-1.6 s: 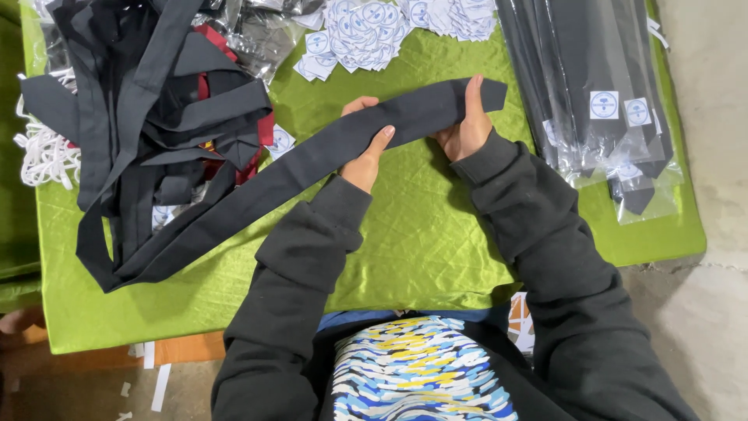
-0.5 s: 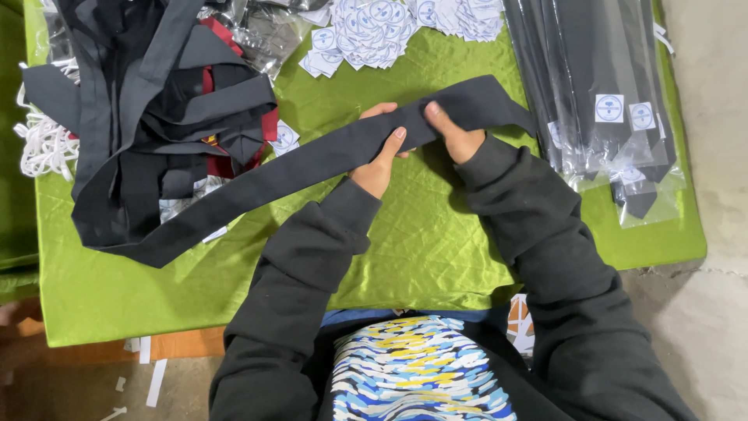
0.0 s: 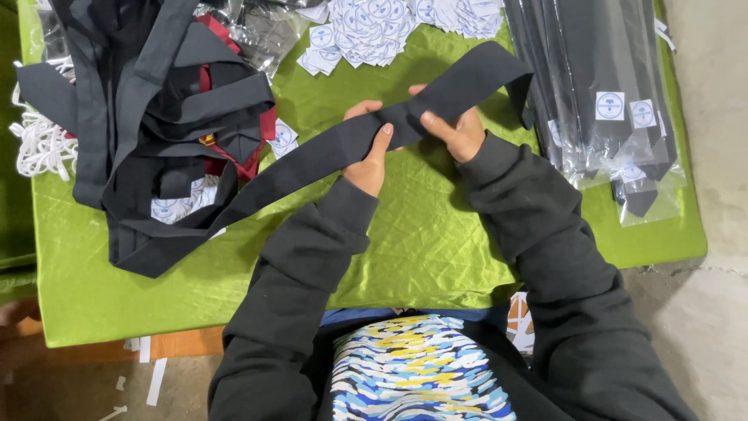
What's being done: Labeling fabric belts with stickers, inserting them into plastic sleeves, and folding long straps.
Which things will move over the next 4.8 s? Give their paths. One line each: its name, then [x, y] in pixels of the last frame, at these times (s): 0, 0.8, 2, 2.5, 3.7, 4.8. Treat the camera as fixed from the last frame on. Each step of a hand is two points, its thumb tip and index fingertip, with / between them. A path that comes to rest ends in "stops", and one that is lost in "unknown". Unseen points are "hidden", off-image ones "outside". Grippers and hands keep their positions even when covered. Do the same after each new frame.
dark gray necktie-shaped fabric strap: [275, 182] [299, 173] [339, 157] [356, 157] [376, 138] [442, 117]
left hand: [388, 123]/[374, 102] [405, 130]/[387, 106] [407, 132]/[397, 105] [410, 132]/[404, 107] [400, 132]/[403, 115] [398, 134]/[402, 113]
right hand: [428, 112]/[418, 94] [438, 97]/[423, 111] [431, 104]/[433, 87] [419, 111]/[420, 107] [424, 116]/[422, 119] [430, 121]/[406, 118]

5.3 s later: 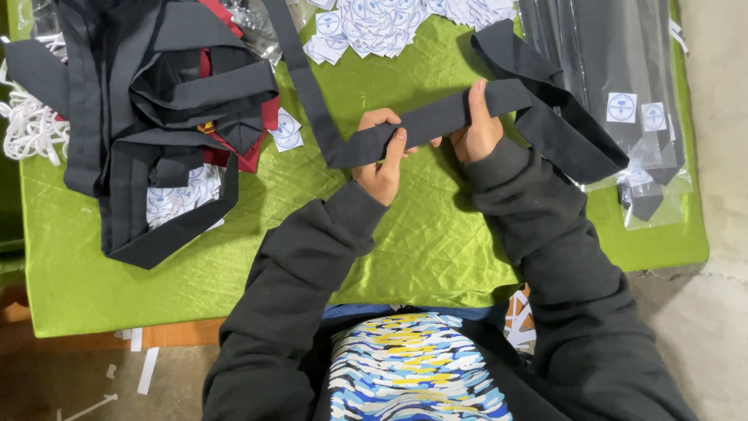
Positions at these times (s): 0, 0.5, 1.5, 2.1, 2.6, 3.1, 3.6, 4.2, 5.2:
dark gray necktie-shaped fabric strap: [450, 115] [490, 94] [514, 68] [519, 64] [517, 64] [511, 58] [505, 65] [509, 70] [515, 79]
left hand: [401, 131]/[402, 121] [411, 132]/[415, 120] [416, 132]/[419, 118] [409, 128]/[412, 117] [414, 130]/[413, 118] [417, 129]/[414, 120] [417, 129]/[408, 116] [421, 130]/[422, 129] [412, 131]/[417, 134]
right hand: [476, 84]/[441, 125] [449, 99]/[433, 122] [468, 86]/[441, 95] [440, 103]/[441, 126] [443, 106]/[445, 113] [451, 99]/[448, 63] [458, 114]/[428, 78] [444, 101]/[429, 98] [452, 103]/[443, 133]

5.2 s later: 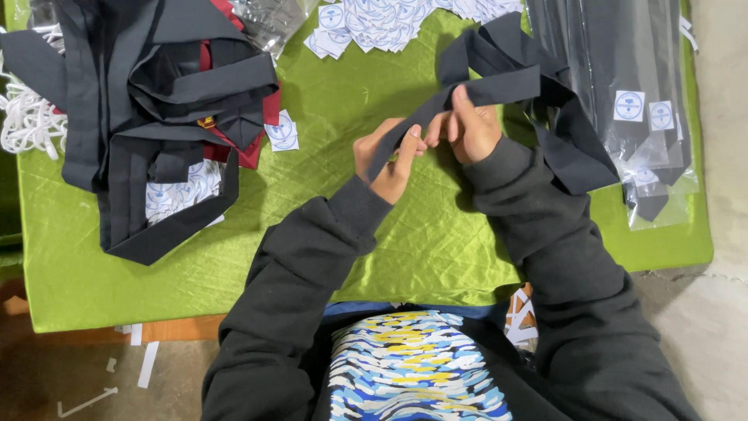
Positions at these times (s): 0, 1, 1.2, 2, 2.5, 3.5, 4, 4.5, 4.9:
dark gray necktie-shaped fabric strap: [520, 76] [526, 74] [530, 82] [527, 76] [516, 87] [412, 120] [389, 131] [377, 147] [332, 160]
left hand: [415, 128]/[420, 132] [422, 132]/[428, 147] [426, 135]/[430, 151] [433, 143]/[446, 127] [403, 134]/[414, 132] outside unknown
right hand: [455, 100]/[445, 130] [438, 105]/[428, 103] [443, 100]/[433, 114] [435, 132]/[418, 121] [400, 186]/[404, 167] [660, 98]/[657, 81] [667, 53]/[683, 34] [680, 94]/[696, 63] [452, 213]/[432, 122]

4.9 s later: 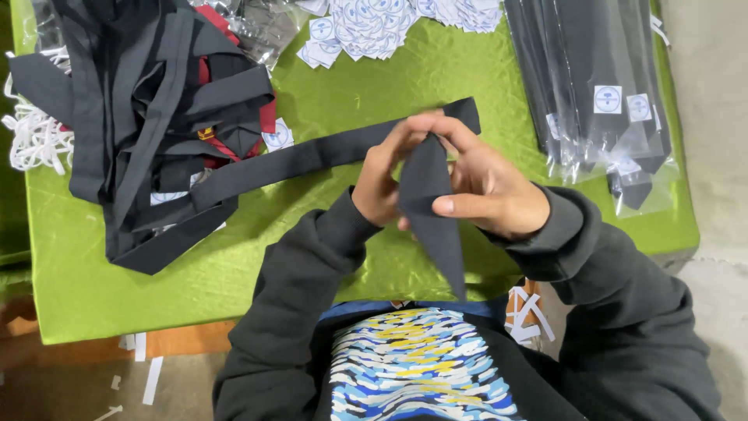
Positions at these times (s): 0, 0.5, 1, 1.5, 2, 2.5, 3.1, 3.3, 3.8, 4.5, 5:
dark gray necktie-shaped fabric strap: [327, 152] [328, 154] [325, 154] [265, 130] [263, 144] [269, 207] [268, 210] [267, 212] [268, 216] stops
left hand: [436, 173]/[423, 121] [406, 134]/[428, 134] [405, 180]/[404, 164] [89, 127]/[35, 106] [437, 118]/[436, 106] [389, 83]/[340, 61] [406, 93]/[390, 79] [409, 93]/[395, 80] [426, 98]/[414, 80] [431, 107]/[421, 91] [426, 104]/[414, 86]
right hand: [441, 195]/[419, 113] [469, 92]/[449, 127] [498, 48]/[486, 58] [514, 38]/[516, 45] [448, 101]/[442, 104] [432, 105]/[426, 90] [442, 91]/[437, 92] [444, 87]/[437, 85] [437, 93]/[436, 105] [433, 100]/[433, 104] [429, 95]/[434, 106]

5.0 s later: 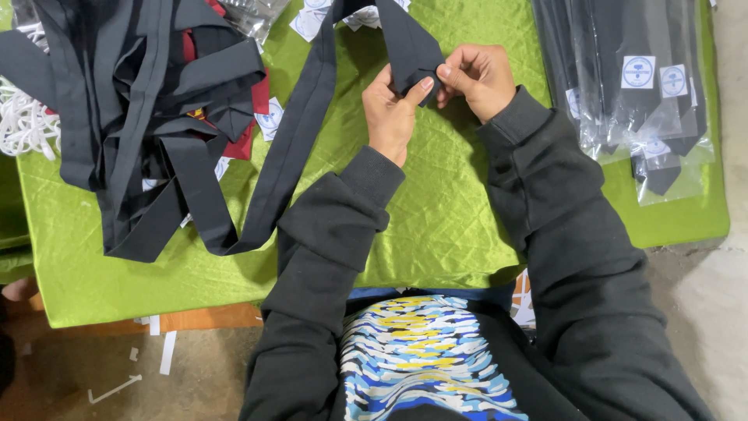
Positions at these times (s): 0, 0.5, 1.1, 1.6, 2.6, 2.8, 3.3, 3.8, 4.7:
left hand: [432, 79]/[420, 58] [417, 72]/[409, 59] [451, 96]/[438, 121] [449, 93]/[433, 94] [429, 75]/[428, 74] [487, 124]/[468, 124] [384, 62]/[374, 27] [385, 65]/[366, 53] [410, 74]/[382, 57]
right hand: [437, 69]/[442, 81] [438, 82]/[429, 78] [451, 61]/[465, 73] [460, 62]/[460, 68] [453, 62]/[447, 59] [486, 35]/[476, 30] [461, 74]/[451, 44] [470, 65]/[452, 40] [492, 42]/[456, 29]

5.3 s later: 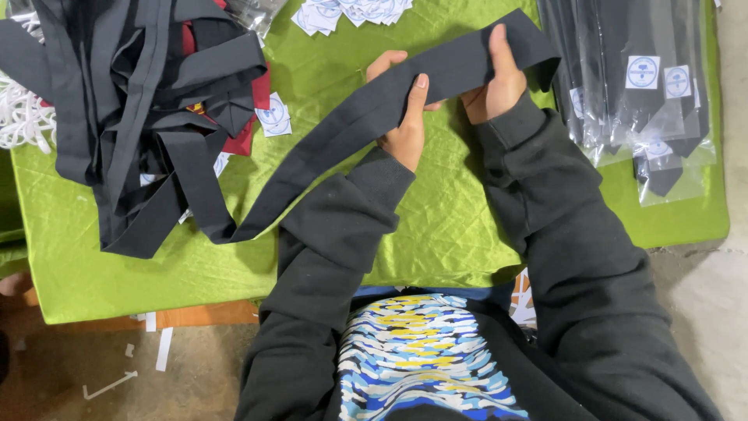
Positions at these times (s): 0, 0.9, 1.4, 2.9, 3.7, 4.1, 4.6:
dark gray necktie-shaped fabric strap: [304, 167] [339, 149] [367, 143] [400, 132] [411, 124] [420, 116] [423, 107]
left hand: [423, 77]/[405, 58] [427, 84]/[420, 56] [443, 91]/[438, 72] [452, 97]/[447, 67] [452, 97]/[447, 65] stops
right hand: [488, 39]/[460, 35] [482, 48]/[447, 47] [484, 43]/[455, 45] [482, 46]/[442, 65] [480, 50]/[470, 117] [483, 56]/[445, 88] [485, 46]/[464, 92]

